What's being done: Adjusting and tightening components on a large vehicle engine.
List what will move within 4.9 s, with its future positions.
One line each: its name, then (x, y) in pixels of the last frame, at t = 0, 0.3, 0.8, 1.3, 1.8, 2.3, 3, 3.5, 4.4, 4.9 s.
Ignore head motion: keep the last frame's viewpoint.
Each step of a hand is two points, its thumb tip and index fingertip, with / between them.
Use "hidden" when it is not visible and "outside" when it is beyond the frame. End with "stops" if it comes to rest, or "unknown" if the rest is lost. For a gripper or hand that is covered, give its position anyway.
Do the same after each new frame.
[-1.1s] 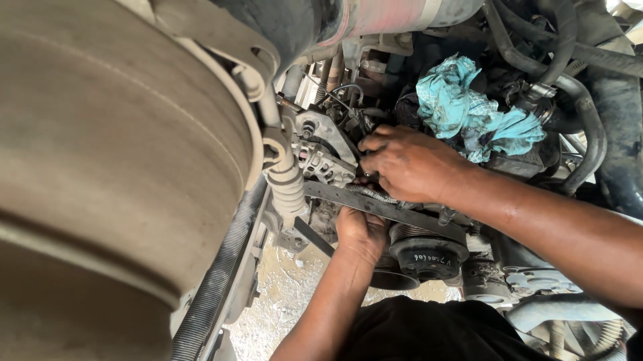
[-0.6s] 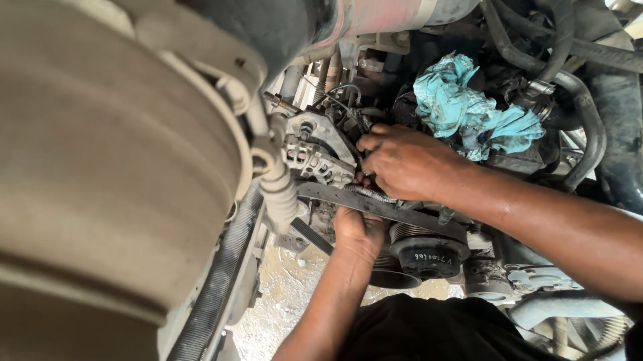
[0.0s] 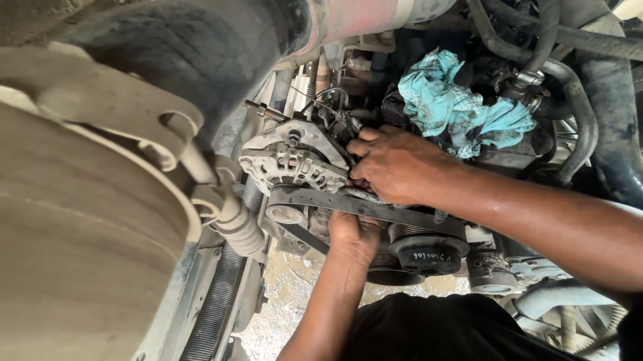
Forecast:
left hand: (342, 188)/(355, 179) (342, 187)/(354, 178) (345, 184)/(354, 177) (347, 185)/(359, 176) (345, 190)/(356, 183) (345, 185)/(354, 178) (342, 184)/(354, 175) (344, 184)/(357, 171) (342, 262)/(339, 254) (285, 173)/(283, 161)
right hand: (383, 182)/(360, 179) (377, 184)/(360, 176) (376, 183)/(357, 173) (381, 188)/(357, 177) (380, 187)/(362, 175) (377, 189)/(364, 180) (380, 185)/(368, 172) (380, 188)/(362, 182) (400, 174)/(372, 160) (396, 195)/(396, 159)

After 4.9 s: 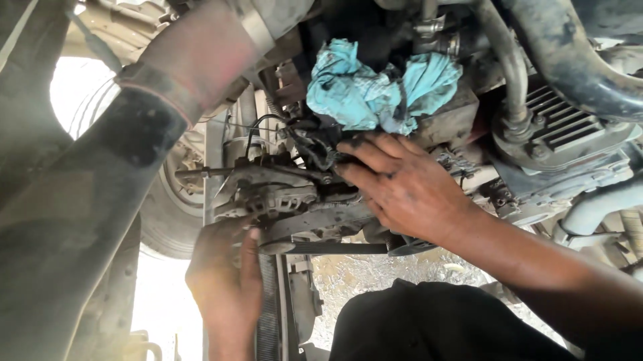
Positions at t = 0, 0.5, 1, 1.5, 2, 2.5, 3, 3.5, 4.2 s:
left hand: (251, 230)/(245, 220) (252, 201)/(242, 196) (250, 183)/(241, 193) (337, 171)/(326, 151) (280, 167)/(280, 145) (307, 201)/(301, 185) (326, 184)/(330, 175) (285, 206)/(278, 201) (249, 312)/(244, 302)
right hand: (365, 199)/(350, 166) (398, 152)/(387, 148) (385, 164)/(376, 154) (394, 162)/(389, 144) (425, 137)/(405, 131) (452, 238)/(444, 219) (574, 284)/(571, 269) (523, 293)/(520, 282) (379, 331)/(368, 321)

